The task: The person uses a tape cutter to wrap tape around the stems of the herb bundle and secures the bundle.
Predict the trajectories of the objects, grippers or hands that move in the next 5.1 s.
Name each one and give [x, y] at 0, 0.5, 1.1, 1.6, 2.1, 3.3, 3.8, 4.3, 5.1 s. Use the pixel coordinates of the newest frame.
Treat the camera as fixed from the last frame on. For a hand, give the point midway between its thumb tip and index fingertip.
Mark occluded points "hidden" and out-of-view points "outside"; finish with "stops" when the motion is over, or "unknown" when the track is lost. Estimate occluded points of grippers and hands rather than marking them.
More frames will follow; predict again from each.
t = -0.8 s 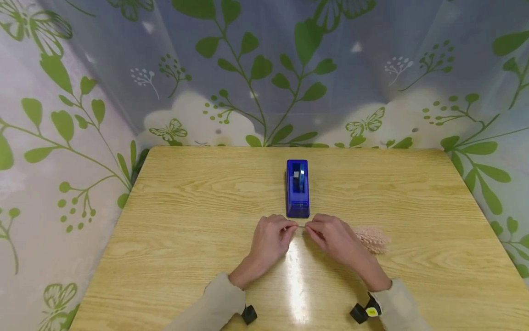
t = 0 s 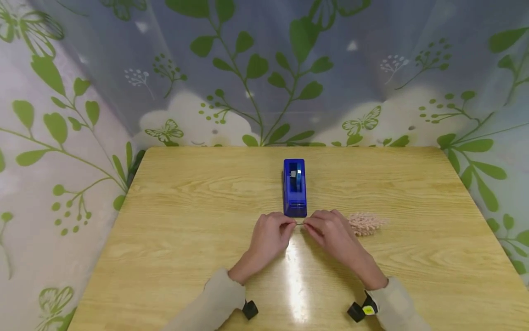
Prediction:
pink dried herb bundle: [360, 224] [362, 226] [361, 231] [361, 231] [360, 224] [362, 222] [361, 222] [361, 210] [363, 210]
left hand: [294, 220] [294, 220] [292, 218] [293, 218] [292, 215] [291, 211] [292, 210] [293, 206] [295, 206]
right hand: [302, 223] [303, 222] [304, 220] [303, 219] [303, 217] [303, 215] [303, 213] stops

